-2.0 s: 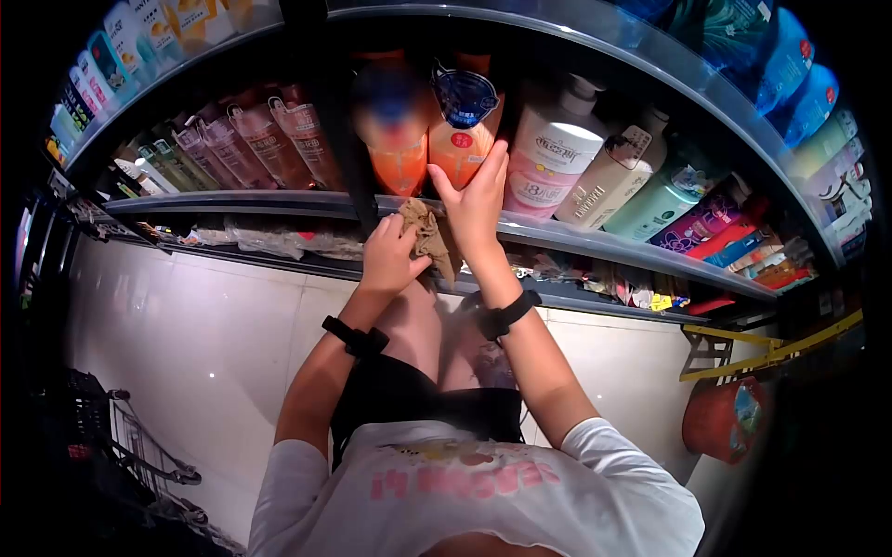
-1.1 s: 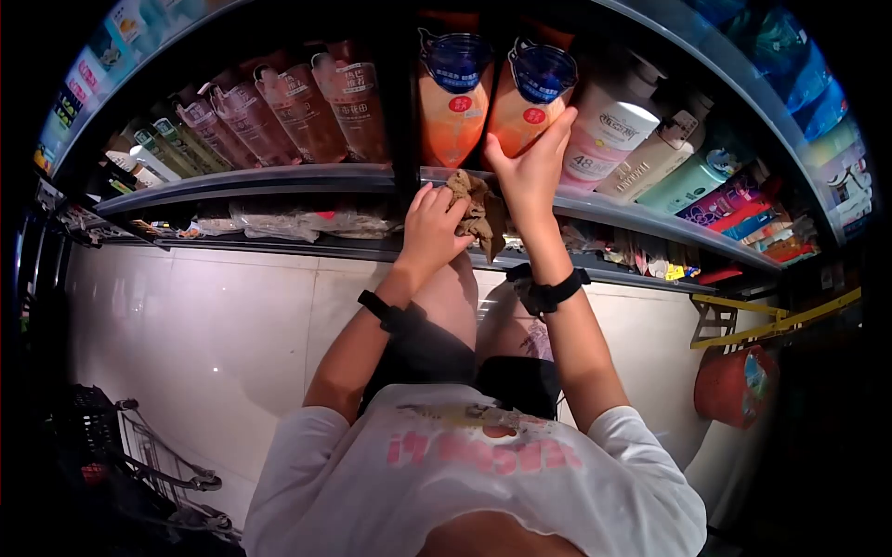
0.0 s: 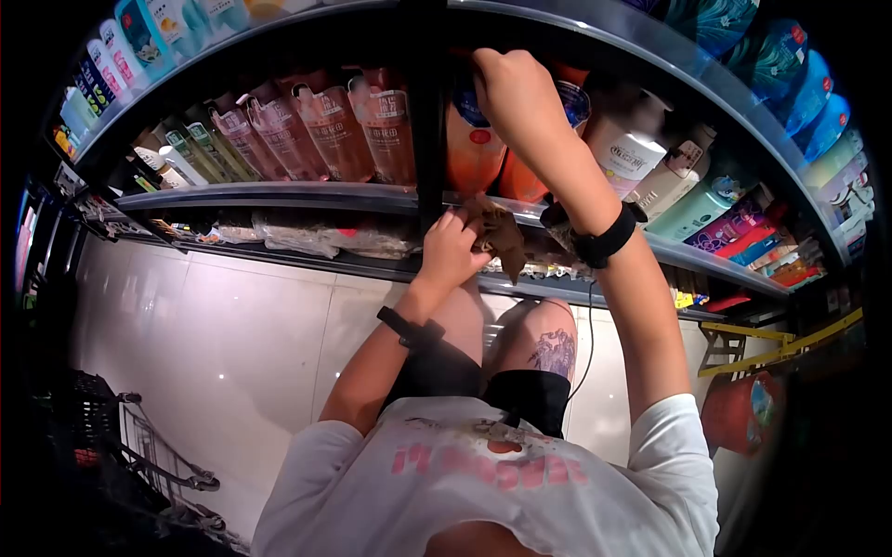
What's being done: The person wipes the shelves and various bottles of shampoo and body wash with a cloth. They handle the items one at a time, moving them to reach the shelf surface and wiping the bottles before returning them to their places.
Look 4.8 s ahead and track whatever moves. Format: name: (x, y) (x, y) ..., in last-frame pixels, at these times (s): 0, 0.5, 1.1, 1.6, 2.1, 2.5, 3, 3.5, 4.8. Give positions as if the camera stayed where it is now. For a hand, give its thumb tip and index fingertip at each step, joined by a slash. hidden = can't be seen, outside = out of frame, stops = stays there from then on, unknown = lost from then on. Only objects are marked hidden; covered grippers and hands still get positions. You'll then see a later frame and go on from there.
brown cleaning cloth: (496, 234) (494, 234) (560, 240) (593, 249) (605, 264) (629, 248) (644, 248) (646, 255) (715, 283)
left hand: (488, 245)/(482, 219) (486, 247)/(481, 218) (547, 259)/(555, 223) (591, 253)/(597, 220) (597, 263)/(604, 234) (633, 240)/(625, 196) (648, 240)/(641, 202) (649, 246)/(648, 216) (722, 271)/(714, 234)
right hand: (483, 74)/(481, 66) (475, 86)/(494, 75) (612, 207)/(632, 187) (600, 215)/(633, 188) (636, 231)/(644, 207) (647, 240)/(668, 209) (648, 242)/(664, 205) (648, 245)/(666, 205) (737, 267)/(742, 246)

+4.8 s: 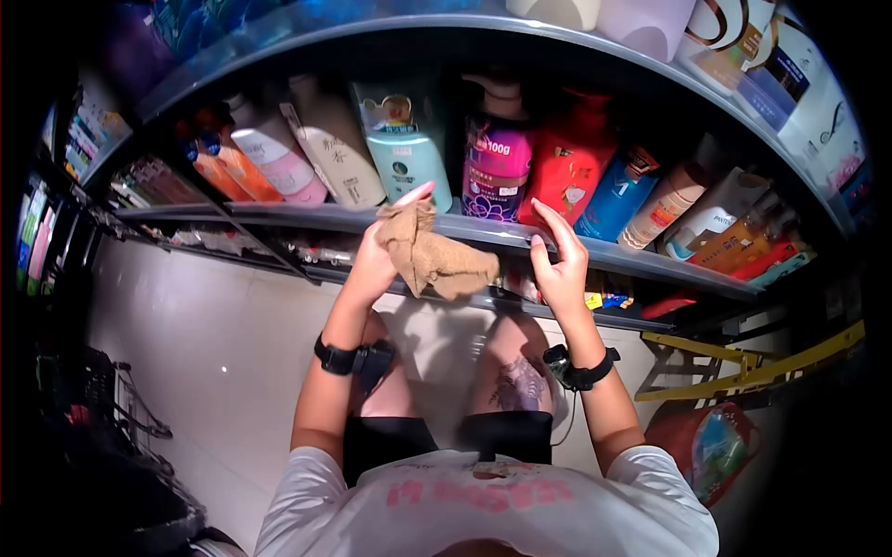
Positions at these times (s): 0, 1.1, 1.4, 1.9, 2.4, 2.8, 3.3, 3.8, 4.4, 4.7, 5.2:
brown cleaning cloth: (432, 256) (457, 234) (470, 226) (494, 238) (512, 286) (504, 290) (493, 270) (492, 248) (486, 225) (483, 218) (483, 234)
purple LUX pump bottle: (496, 160) (496, 160) (492, 161) (509, 171) (541, 224) (532, 226) (523, 207) (521, 179) (496, 155) (493, 153) (487, 154)
left hand: (431, 235)/(429, 187) (464, 220)/(458, 177) (465, 220)/(470, 189) (491, 225)/(493, 205) (512, 270)/(507, 254) (491, 261)/(502, 254) (493, 243)/(496, 231) (498, 228)/(499, 215) (489, 215)/(491, 195) (478, 215)/(489, 184) (472, 229)/(481, 206)
right hand: (536, 235)/(539, 199) (505, 238)/(522, 186) (512, 229)/(523, 187) (510, 212)/(538, 172) (521, 257)/(554, 216) (507, 258)/(535, 218) (502, 233)/(547, 187) (501, 211)/(540, 170) (498, 193)/(538, 152) (498, 194)/(531, 154) (496, 212)/(513, 175)

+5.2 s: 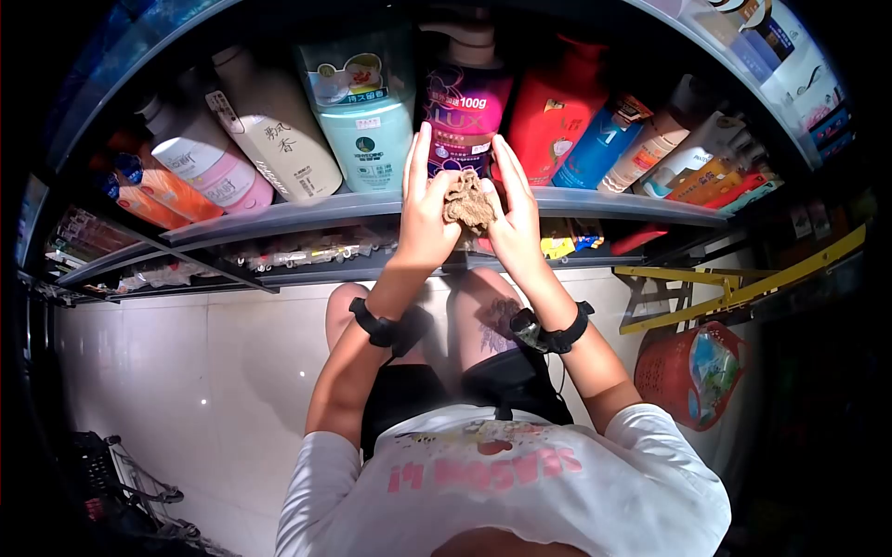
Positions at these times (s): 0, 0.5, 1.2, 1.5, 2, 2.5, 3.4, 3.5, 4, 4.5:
brown cleaning cloth: (468, 203) (473, 210) (539, 222) (542, 224) (596, 215) (605, 227) (625, 232) (629, 233) (636, 229) (617, 247)
left hand: (454, 199)/(462, 174) (469, 205)/(470, 183) (522, 220)/(540, 191) (529, 224)/(545, 195) (591, 212)/(611, 195) (603, 219)/(623, 203) (618, 233)/(636, 209) (621, 224)/(640, 203) (632, 227)/(646, 205) (609, 247)/(623, 225)
right hand: (482, 177)/(495, 134) (482, 181)/(502, 133) (554, 172)/(577, 139) (567, 183)/(589, 146) (617, 194)/(631, 163) (623, 187)/(629, 158) (629, 169)/(665, 154) (627, 166)/(662, 154) (637, 180)/(653, 161) (655, 178)/(684, 176)

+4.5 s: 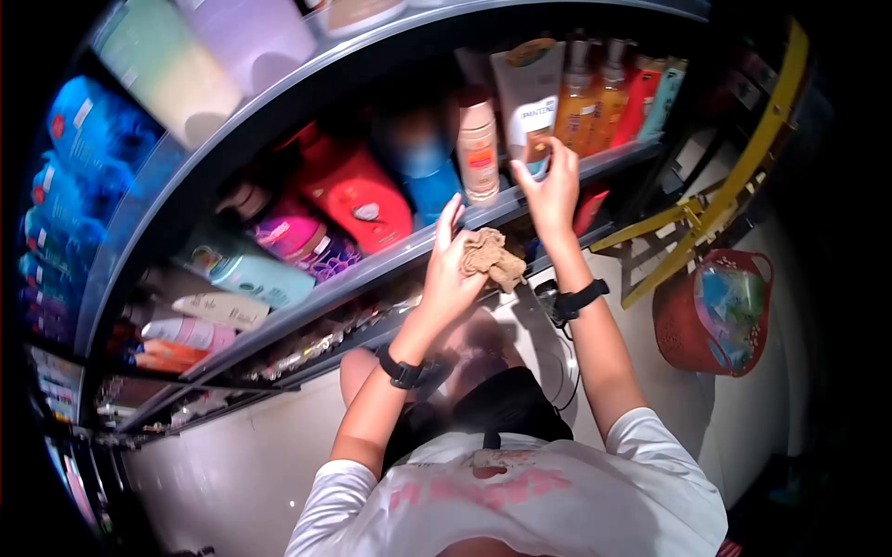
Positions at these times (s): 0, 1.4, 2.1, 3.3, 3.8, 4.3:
brown cleaning cloth: (491, 259) (312, 296) (275, 426) (289, 411) (322, 303) (335, 295)
purple LUX pump bottle: (294, 234) (290, 227) (305, 401) (301, 373) (279, 223) (289, 231)
left hand: (482, 263)/(485, 235) (312, 297)/(289, 278) (255, 380)/(241, 334) (296, 368)/(253, 338) (325, 300)/(281, 266) (336, 297)/(294, 258)
right hand: (516, 160)/(549, 136) (255, 267)/(240, 204) (289, 465)/(232, 402) (287, 437)/(263, 333) (250, 265)/(247, 200) (261, 241)/(287, 213)

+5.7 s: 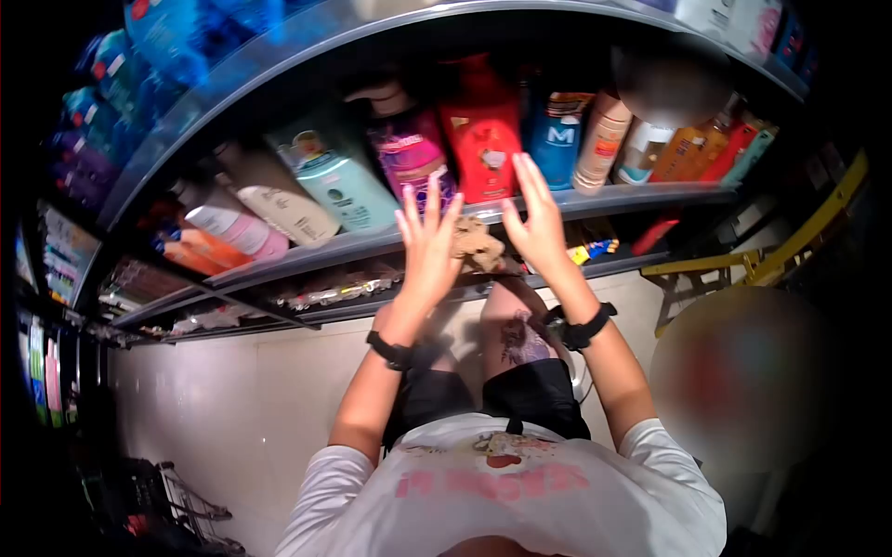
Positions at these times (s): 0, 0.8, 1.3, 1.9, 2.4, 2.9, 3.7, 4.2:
brown cleaning cloth: (477, 245) (508, 241) (519, 244) (648, 218) (657, 221) (682, 218) (710, 224) (568, 312)
left hand: (450, 245)/(461, 192) (489, 235)/(500, 210) (507, 242)/(513, 216) (632, 209)/(649, 178) (647, 209)/(659, 185) (676, 215)/(689, 193) (703, 222)/(716, 204) (560, 317)/(566, 299)
right hand: (508, 196)/(518, 152) (576, 210)/(576, 184) (629, 178)/(658, 165) (639, 182)/(656, 158) (649, 184)/(655, 162) (686, 186)/(690, 157) (709, 183)/(715, 160) (603, 279)/(598, 267)

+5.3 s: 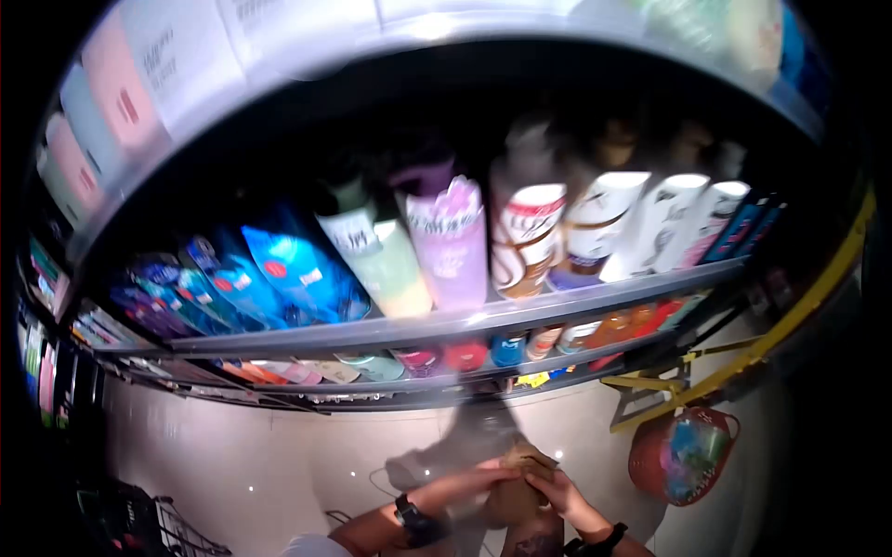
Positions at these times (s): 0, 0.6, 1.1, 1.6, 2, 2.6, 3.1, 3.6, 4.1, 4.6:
brown cleaning cloth: (519, 483) hidden hidden (108, 456) hidden hidden hidden hidden hidden hidden

